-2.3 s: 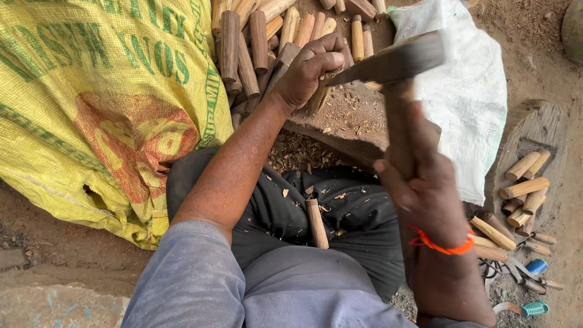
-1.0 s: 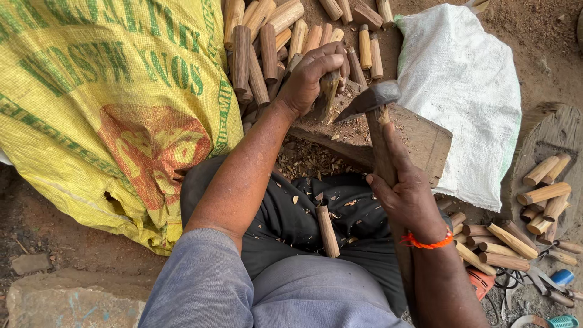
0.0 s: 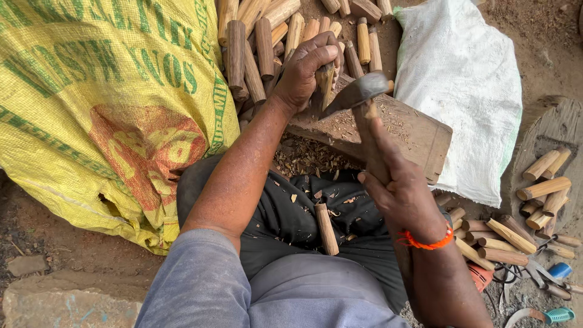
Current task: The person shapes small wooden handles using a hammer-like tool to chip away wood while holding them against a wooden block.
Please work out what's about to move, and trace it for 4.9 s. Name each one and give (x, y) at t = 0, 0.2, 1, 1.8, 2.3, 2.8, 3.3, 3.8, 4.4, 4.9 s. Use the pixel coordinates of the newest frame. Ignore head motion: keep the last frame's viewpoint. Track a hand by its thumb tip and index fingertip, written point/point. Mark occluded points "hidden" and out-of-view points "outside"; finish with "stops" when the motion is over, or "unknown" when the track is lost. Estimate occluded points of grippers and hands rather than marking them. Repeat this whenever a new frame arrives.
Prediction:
adze with metal head and wooden shaft: (369, 128) (422, 115) (394, 112) (369, 125) (366, 122) (423, 125) (400, 115) (375, 118) (388, 108) (432, 108)
short faceted wooden handle: (323, 87) (324, 89) (325, 86) (323, 86) (324, 73) (321, 86) (316, 80) (315, 89) (314, 85) (320, 90)
left hand: (334, 49)/(334, 62) (336, 55)/(330, 63) (343, 49)/(333, 56) (330, 39)/(329, 55) (320, 25)/(334, 53) (329, 46)/(331, 61) (324, 40)/(325, 54) (324, 45)/(324, 58) (329, 52)/(326, 60) (330, 50)/(326, 58)
right hand: (362, 175)/(374, 115) (397, 170)/(446, 110) (380, 167)/(410, 110) (360, 174)/(373, 115) (364, 169)/(374, 117) (394, 175)/(446, 114) (381, 163)/(417, 102) (368, 165)/(385, 105) (378, 170)/(406, 107) (398, 162)/(446, 96)

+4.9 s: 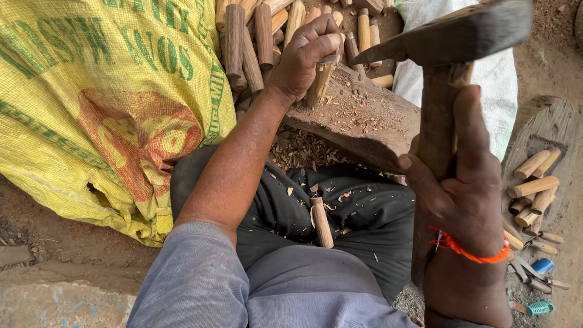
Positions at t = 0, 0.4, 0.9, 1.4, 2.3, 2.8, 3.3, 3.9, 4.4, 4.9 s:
adze with metal head and wooden shaft: (442, 105) (397, 102) (406, 107) (425, 104) (380, 117) (389, 117) (403, 107) (422, 117) (391, 126) (364, 131)
left hand: (334, 38)/(330, 47) (334, 36)/(328, 41) (335, 28)/(326, 34) (327, 25)/(332, 49) (326, 31)/(330, 53) (331, 36)/(332, 55) (322, 33)/(325, 56) (329, 28)/(323, 47) (327, 32)/(325, 49) (312, 11)/(324, 37)
right hand: (402, 160)/(458, 93) (383, 164)/(415, 101) (382, 161)/(421, 99) (396, 161)/(453, 93) (365, 162)/(390, 102) (373, 161)/(400, 101) (386, 163)/(424, 102) (390, 166)/(438, 108) (371, 167)/(398, 110) (354, 173)/(370, 121)

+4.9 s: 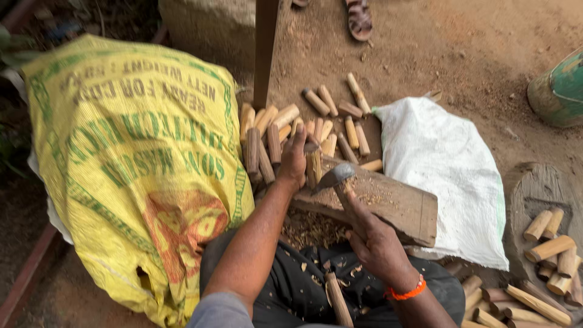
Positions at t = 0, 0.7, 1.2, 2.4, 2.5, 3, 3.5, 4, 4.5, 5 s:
adze with metal head and wooden shaft: (349, 202) (350, 193) (354, 188) (399, 173) (367, 181) (355, 188) (344, 192) (347, 189) (354, 195) (368, 202)
left hand: (301, 129)/(312, 142) (313, 135)/(323, 149) (319, 142)/(321, 152) (317, 139)/(323, 148) (320, 143)/(324, 150) (320, 144)/(325, 156) (315, 139)/(322, 152) (313, 138)/(319, 151) (305, 127)/(318, 138) (324, 139)/(327, 135)
right hand: (349, 237)/(351, 194) (354, 233)/(354, 186) (366, 221)/(380, 166) (378, 218)/(411, 163) (362, 222)/(373, 172) (357, 225)/(361, 175) (353, 227)/(351, 181) (351, 225)/(353, 178) (355, 225)/(358, 180) (363, 233)/(374, 191)

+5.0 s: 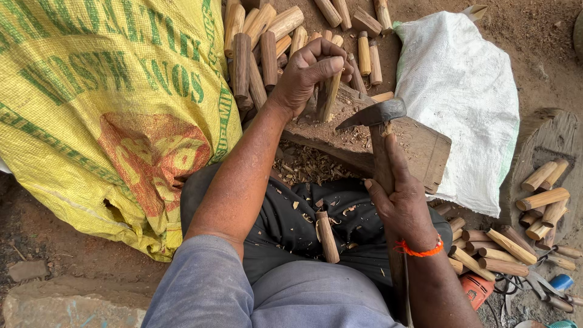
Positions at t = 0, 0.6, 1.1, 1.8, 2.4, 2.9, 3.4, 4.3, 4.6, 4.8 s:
adze with metal head and wooden shaft: (382, 149) (382, 147) (418, 136) (382, 138) (435, 130) (417, 124) (380, 138) (381, 139) (388, 134) (349, 133)
short faceted wooden handle: (329, 94) (324, 97) (322, 100) (330, 97) (322, 100) (321, 101) (324, 100) (320, 103) (321, 100) (319, 95)
left hand: (339, 62)/(343, 57) (340, 64)/(338, 67) (333, 66)/(338, 74) (334, 67)/(338, 76) (331, 62)/(334, 79) (332, 64)/(333, 73) (334, 70)/(334, 77) (337, 68)/(330, 70) (337, 63)/(329, 66) (339, 62)/(326, 64)
right hand: (369, 183)/(392, 136) (370, 183)/(394, 133) (389, 182)/(433, 125) (370, 174)/(389, 116) (390, 173)/(424, 113) (389, 170)/(429, 109) (369, 176)/(389, 121) (366, 176)/(385, 124) (378, 182)/(402, 129) (354, 174)/(363, 120)

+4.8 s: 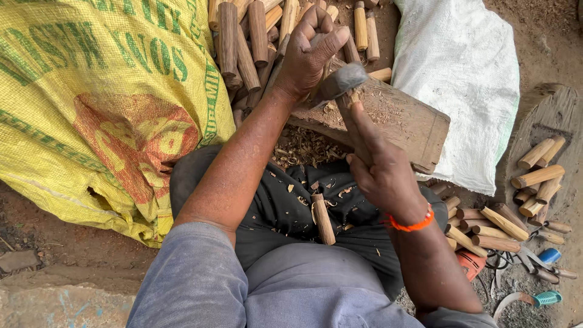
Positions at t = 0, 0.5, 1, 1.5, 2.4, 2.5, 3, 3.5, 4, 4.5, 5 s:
adze with metal head and wooden shaft: (353, 114) (369, 116) (384, 109) (393, 133) (399, 134) (391, 126) (389, 119) (381, 109) (381, 107) (509, 111) (529, 114)
short faceted wooden handle: (320, 71) (318, 75) (312, 70) (317, 65) (332, 77) (314, 84) (286, 67) (286, 61) (285, 68) (286, 65) (291, 63)
left hand: (343, 33)/(328, 36) (331, 26)/(330, 40) (318, 26)/(327, 52) (304, 7)/(335, 5) (339, 79)/(321, 56) (312, 95)/(308, 67) outside/(276, 8) outside outside outside/(285, 5) outside
right hand: (356, 157)/(369, 100) (365, 155)/(380, 96) (369, 158)/(394, 95) (379, 171)/(402, 119) (384, 165)/(410, 115) (378, 159)/(404, 109) (374, 158)/(395, 107) (370, 167)/(391, 116) (366, 168)/(393, 112) (419, 183)/(505, 118) (426, 180)/(526, 117)

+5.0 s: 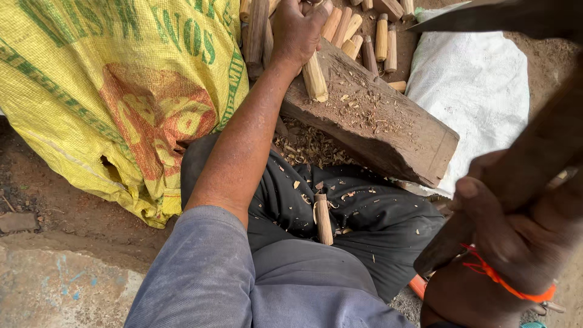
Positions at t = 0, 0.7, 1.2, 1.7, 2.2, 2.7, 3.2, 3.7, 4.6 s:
adze with metal head and wooden shaft: (545, 132) (366, 116) (361, 102) (371, 118) (511, 122) (526, 113) (443, 91) (451, 87) (391, 130)
short faceted wooden handle: (312, 71) (309, 71) (324, 59) (303, 65) (311, 57) (309, 59) (308, 58) (308, 57) (345, 61)
left hand: (328, 3)/(314, 11) outside/(313, 8) (346, 33)/(336, 20) (300, 15)/(294, 23) (320, 6)/(318, 2) (319, 9)/(319, 6) (318, 0)/outside (323, 5)/outside (367, 76)/(365, 2)
right hand: (440, 189)/(542, 135) (359, 171)/(378, 120) (352, 153)/(370, 100) (362, 172)/(381, 127) (430, 187)/(520, 134) (439, 179)/(542, 129) (407, 167)/(461, 108) (410, 162)/(468, 98) (378, 179)/(402, 133)

